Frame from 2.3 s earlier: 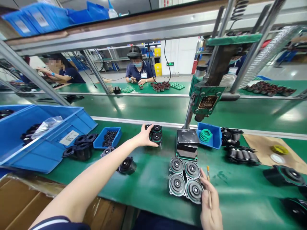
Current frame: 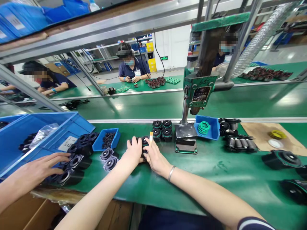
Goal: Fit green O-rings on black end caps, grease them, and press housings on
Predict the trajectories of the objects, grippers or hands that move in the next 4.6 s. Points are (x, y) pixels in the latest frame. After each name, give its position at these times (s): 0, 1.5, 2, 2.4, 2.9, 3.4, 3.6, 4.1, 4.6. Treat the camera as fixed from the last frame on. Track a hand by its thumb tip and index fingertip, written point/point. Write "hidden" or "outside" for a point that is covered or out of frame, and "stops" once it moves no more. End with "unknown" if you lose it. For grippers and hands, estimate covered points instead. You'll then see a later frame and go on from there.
small wooden-handled brush: (151, 141) outside outside outside outside outside (259, 174) (215, 160) (223, 158)
set of four black housings: (141, 148) (143, 129) stops
set of four black housings: (289, 174) (289, 174) (297, 176) (297, 172) (294, 170) (242, 174) (212, 174) (189, 171) (193, 176)
left hand: (140, 157)/(144, 140) (203, 193)/(217, 174) (287, 202)/(296, 176) (302, 189)/(299, 172) (303, 192)/outside (258, 198)/(267, 167) (222, 197)/(224, 158) (190, 196)/(178, 150) (186, 187)/(172, 159)
right hand: (146, 154)/(143, 150) outside (293, 190)/outside outside outside (292, 178)/(298, 179) (244, 174)/(249, 173) (207, 163)/(212, 161) (210, 162)/(219, 160)

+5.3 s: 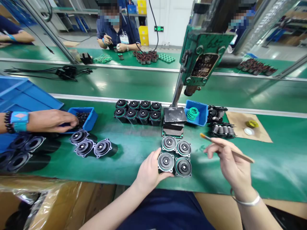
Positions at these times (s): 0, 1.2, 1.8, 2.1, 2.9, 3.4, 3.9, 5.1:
small wooden-handled brush: (225, 148) (177, 128) (172, 135) (165, 139) (166, 143) (179, 150) (171, 160) (173, 161)
left hand: (173, 175)/(161, 148) (170, 181)/(160, 133) (171, 181)/(161, 133) (171, 180)/(162, 133) (172, 179)/(162, 133) stops
right hand: (224, 149)/(213, 140) (175, 132)/(174, 130) (168, 139)/(171, 136) (163, 144)/(161, 141) (165, 146)/(167, 144) (177, 153)/(176, 151) (168, 166)/(167, 163) (184, 172)/(177, 174)

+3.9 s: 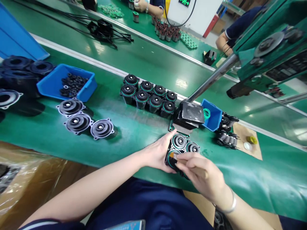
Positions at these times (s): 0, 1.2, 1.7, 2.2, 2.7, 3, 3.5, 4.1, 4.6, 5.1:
small wooden-handled brush: (189, 165) (191, 167) (198, 147) (203, 136) (289, 144) (272, 141) (278, 140) (275, 142) (237, 136) (211, 134)
left hand: (174, 175)/(176, 129) (174, 175)/(176, 130) (174, 173)/(176, 130) (173, 174)/(175, 130) (190, 153)/(207, 137) (194, 152)/(208, 143) (195, 154)/(207, 142) (193, 153)/(208, 137) (188, 156)/(205, 129) (187, 154)/(205, 125)
right hand: (182, 169)/(185, 168) (207, 184)/(196, 183) (201, 147)/(201, 147) (199, 137)/(202, 136) (304, 139)/(292, 142) (278, 134)/(272, 137) (285, 135)/(279, 138) (290, 138)/(282, 140) (242, 137)/(244, 136) (210, 139)/(211, 138)

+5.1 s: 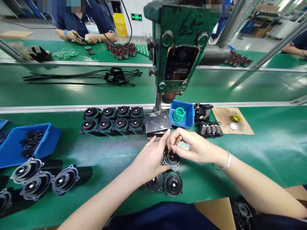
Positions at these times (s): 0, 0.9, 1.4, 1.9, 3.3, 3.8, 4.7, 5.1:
small wooden-handled brush: (173, 143) (190, 158) (180, 159) (180, 167) (192, 177) (193, 215) (177, 210) (187, 183)
left hand: (168, 167)/(172, 131) (170, 165)/(173, 132) (168, 165)/(174, 133) (168, 164)/(174, 135) (168, 189)/(170, 159) stops
right hand: (173, 148)/(173, 147) (186, 159)/(186, 157) (175, 162)/(179, 160) (189, 180)/(182, 180) (190, 183)/(189, 179) (189, 215)/(195, 223) outside (201, 216)/(193, 210)

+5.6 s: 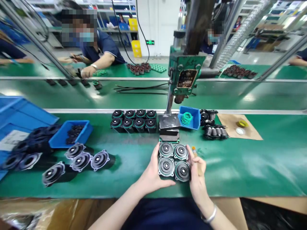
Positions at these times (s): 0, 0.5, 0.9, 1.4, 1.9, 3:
small wooden-handled brush: (197, 161) (163, 152) (159, 156) (170, 154) (134, 171) (203, 149)
set of four black housings: (174, 160) (143, 154) (141, 146) (143, 142) stops
black round housing: (58, 174) (58, 174) (58, 174) (58, 174) (58, 174) (145, 176)
left hand: (173, 183)/(157, 144) (146, 167)/(127, 141) (144, 160)/(129, 137) (137, 165)/(119, 144) (105, 167)/(86, 154) (147, 183)/(146, 162)
right hand: (194, 163)/(192, 159) (158, 155)/(158, 152) (152, 162)/(154, 159) (160, 161)/(165, 161) (125, 191)/(126, 190) (195, 151)/(190, 149)

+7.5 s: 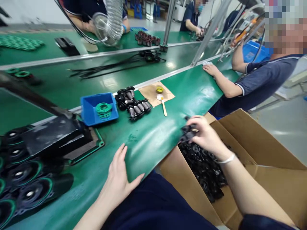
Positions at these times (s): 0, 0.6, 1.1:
left hand: (140, 171)/(127, 147) (142, 139)/(128, 123) (141, 141)/(128, 124)

